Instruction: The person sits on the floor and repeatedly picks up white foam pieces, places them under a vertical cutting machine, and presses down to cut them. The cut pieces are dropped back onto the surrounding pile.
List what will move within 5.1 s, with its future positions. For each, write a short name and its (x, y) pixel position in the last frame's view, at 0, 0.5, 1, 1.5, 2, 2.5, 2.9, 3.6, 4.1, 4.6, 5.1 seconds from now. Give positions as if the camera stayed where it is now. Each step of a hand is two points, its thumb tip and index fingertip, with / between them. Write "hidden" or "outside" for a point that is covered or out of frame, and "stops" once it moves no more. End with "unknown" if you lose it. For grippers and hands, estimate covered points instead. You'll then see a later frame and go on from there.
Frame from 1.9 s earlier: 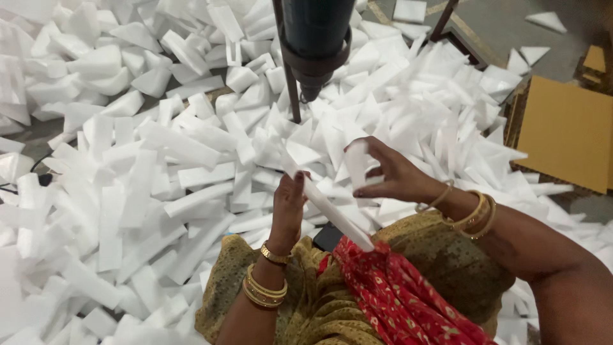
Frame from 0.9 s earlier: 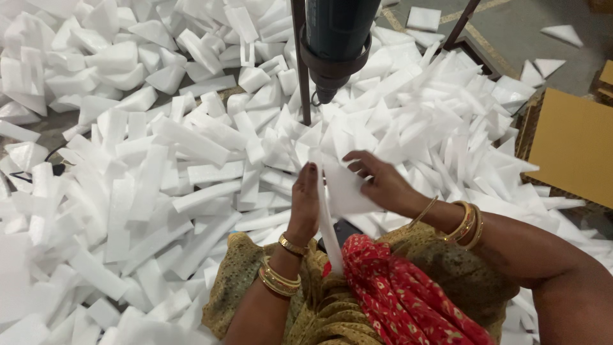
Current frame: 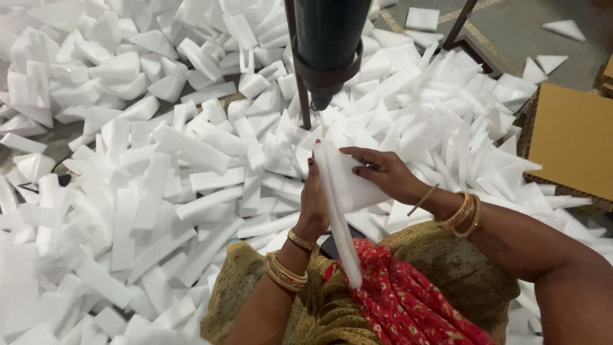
white foam strip: (336, 215) (335, 156) (336, 204) (300, 170) (284, 200) (296, 208) (300, 205) (337, 215) (336, 208) (332, 149) (341, 217)
white foam triangle: (356, 187) (343, 128) (353, 174) (325, 178) (314, 208) (325, 222) (325, 220) (364, 234) (365, 226) (359, 158) (368, 232)
white foam triangle: hidden hidden hidden hidden hidden hidden (380, 160) (361, 187) (362, 181) (356, 121) (363, 185)
left hand: (311, 162)/(320, 146) (302, 98)/(320, 87) (317, 149)/(317, 135) (279, 163)/(278, 145) (280, 176)/(270, 161) (289, 180)/(285, 167) (296, 176)/(289, 160) (332, 186)/(321, 160) (326, 178)/(323, 154) (314, 101)/(327, 100) (324, 179)/(324, 155)
right hand: (353, 171)/(340, 150) (337, 108)/(332, 106) (348, 159)/(336, 142) (337, 179)/(324, 152) (376, 140)/(372, 131) (383, 156)/(379, 150) (379, 150)/(376, 136) (356, 175)/(346, 151) (355, 167)/(344, 144) (345, 97)/(341, 97) (355, 169)/(342, 146)

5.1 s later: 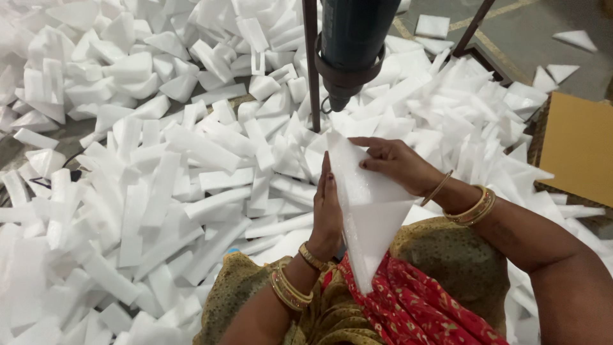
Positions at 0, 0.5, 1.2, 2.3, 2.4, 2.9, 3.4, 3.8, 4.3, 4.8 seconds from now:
white foam strip: (347, 213) (344, 223) (341, 237) (351, 197) (351, 195) (334, 148) (335, 159) (348, 194) (339, 199) (326, 187)
white foam triangle: (374, 228) (369, 239) (327, 266) (352, 210) (353, 208) (334, 160) (334, 171) (349, 206) (339, 209) (326, 197)
white foam triangle: (369, 182) (365, 193) (317, 200) (363, 178) (363, 176) (347, 129) (348, 138) (345, 144) (343, 152) (339, 160)
left hand: (331, 176)/(331, 152) (329, 188)/(324, 164) (336, 200)/(353, 182) (345, 200)/(330, 163) (346, 198)/(331, 161) (322, 146)/(314, 113) (325, 153)/(314, 120) (342, 192)/(333, 157) (327, 192)/(319, 161) (312, 188)/(302, 159)
right hand: (362, 166)/(348, 143) (354, 177)/(340, 153) (371, 180)/(341, 156) (351, 157)/(342, 153) (352, 155)/(343, 151) (337, 115)/(329, 114) (338, 120)/(323, 115) (349, 155)/(333, 143) (340, 174)/(338, 139) (341, 185)/(344, 150)

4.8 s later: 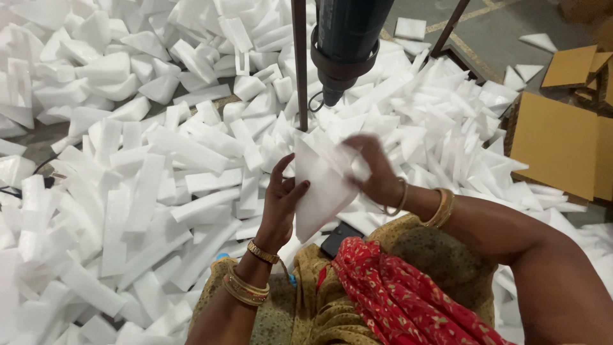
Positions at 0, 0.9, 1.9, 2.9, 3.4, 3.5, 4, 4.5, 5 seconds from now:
white foam strip: (321, 184) (341, 176) (334, 184) hidden hidden hidden hidden hidden hidden
white foam triangle: (321, 194) (340, 186) (335, 194) hidden hidden hidden hidden hidden hidden
white foam triangle: (333, 157) (354, 155) hidden hidden hidden hidden hidden hidden hidden
white foam strip: hidden hidden hidden hidden hidden hidden (238, 210) (305, 204) (317, 201)
white foam triangle: hidden hidden hidden hidden hidden hidden hidden (396, 163) (328, 187)
left hand: (307, 185)/(296, 157) (332, 183)/(321, 143) (329, 187)/(320, 149) (211, 235)/(207, 229) (252, 263)/(244, 253) (253, 264)/(245, 254) (229, 239)/(220, 223) (304, 223)/(298, 184) (308, 199)/(297, 177)
right hand: (336, 180)/(340, 145) (347, 139)/(333, 132) (338, 148)/(322, 135) outside (438, 200)/(454, 170) (443, 216)/(459, 189) (439, 222)/(450, 204) (406, 168)/(407, 156) (334, 200)/(326, 163)

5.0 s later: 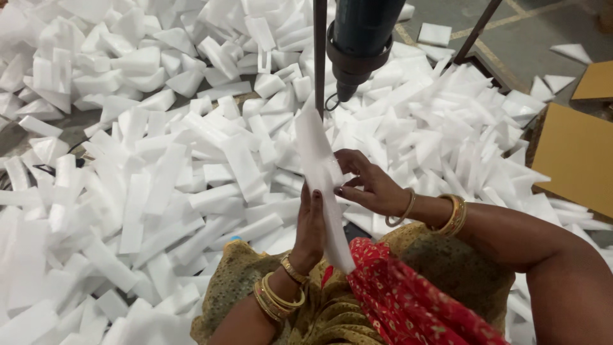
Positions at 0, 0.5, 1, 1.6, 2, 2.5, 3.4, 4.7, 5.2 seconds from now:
white foam strip: (324, 192) (341, 196) (325, 203) (330, 203) (336, 202) (344, 179) (346, 197) (311, 198) (331, 208)
white foam triangle: (335, 178) (323, 170) (340, 172) (351, 172) (355, 170) (356, 149) (364, 166) (335, 207) (352, 213)
left hand: (315, 189)/(307, 169) (331, 203)/(323, 175) (314, 176)/(310, 156) (324, 178)/(313, 150) (331, 175)/(320, 147) (324, 147)/(325, 127) (333, 163)/(332, 143) (301, 172)/(300, 160) (322, 175)/(313, 168)
right hand: (340, 191)/(335, 156) (343, 180)/(327, 159) (345, 170)/(341, 146) (359, 170)/(348, 143) (362, 167)/(350, 139) (362, 142)/(349, 120) (368, 159)/(354, 139) (401, 194)/(404, 188) (381, 172)/(385, 149)

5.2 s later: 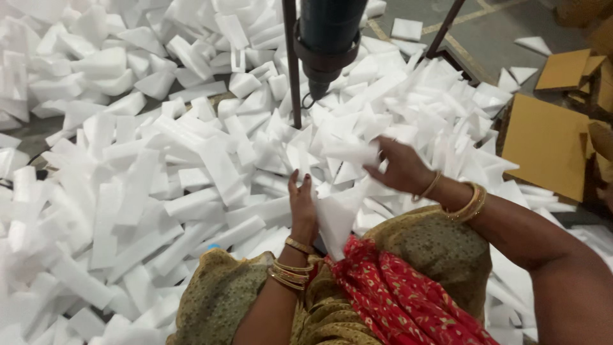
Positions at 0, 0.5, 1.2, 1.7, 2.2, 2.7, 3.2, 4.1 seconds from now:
white foam strip: (318, 209) (318, 202) (324, 201) (328, 205) (328, 170) (337, 178) (336, 217) (339, 222)
white foam triangle: (339, 213) (337, 224) (349, 215) (352, 218) (356, 183) (367, 190) (366, 230) (360, 243)
white foam triangle: (352, 151) (325, 183) (346, 173) (348, 175) (344, 142) (352, 144) (357, 182) (324, 183)
left hand: (308, 176)/(299, 170) (315, 181)/(299, 166) (315, 173)/(311, 154) (319, 176)/(312, 155) (311, 138)/(318, 123) (319, 143)/(319, 124) (322, 184)/(319, 158) (321, 189)/(345, 176)
right hand: (366, 170)/(369, 148) (330, 206)/(336, 187) (358, 172)/(339, 142) (355, 171)/(341, 147) (355, 134)/(340, 114) (362, 136)/(344, 117) (361, 175)/(342, 148) (363, 159)/(340, 139)

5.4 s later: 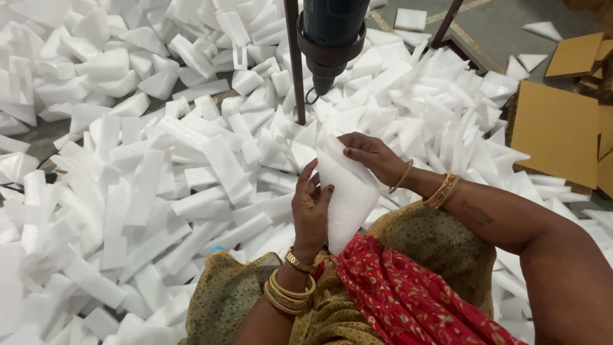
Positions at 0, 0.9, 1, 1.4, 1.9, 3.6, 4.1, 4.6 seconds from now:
white foam strip: (345, 190) (350, 190) (350, 186) (333, 152) (324, 143) (329, 173) (348, 175) (358, 187)
white foam triangle: (348, 203) (351, 203) (351, 199) (332, 164) (323, 157) (326, 185) (346, 189) (357, 198)
white foam triangle: (349, 161) (360, 167) (360, 162) (347, 131) (335, 122) (342, 158) (360, 153) (369, 168)
left hand: (332, 187)/(317, 158) (337, 183)/(324, 155) (335, 179)/(323, 152) (314, 143)/(310, 118) (306, 133)/(299, 108) (309, 169)/(303, 145) (344, 187)/(321, 143) (356, 193)/(336, 150)
right hand: (346, 151)/(335, 146) (343, 149)/(330, 145) (344, 144)/(331, 141) (335, 109)/(322, 107) (321, 107)/(311, 105) (342, 217)/(326, 223) (363, 141)/(352, 129) (359, 149)/(346, 138)

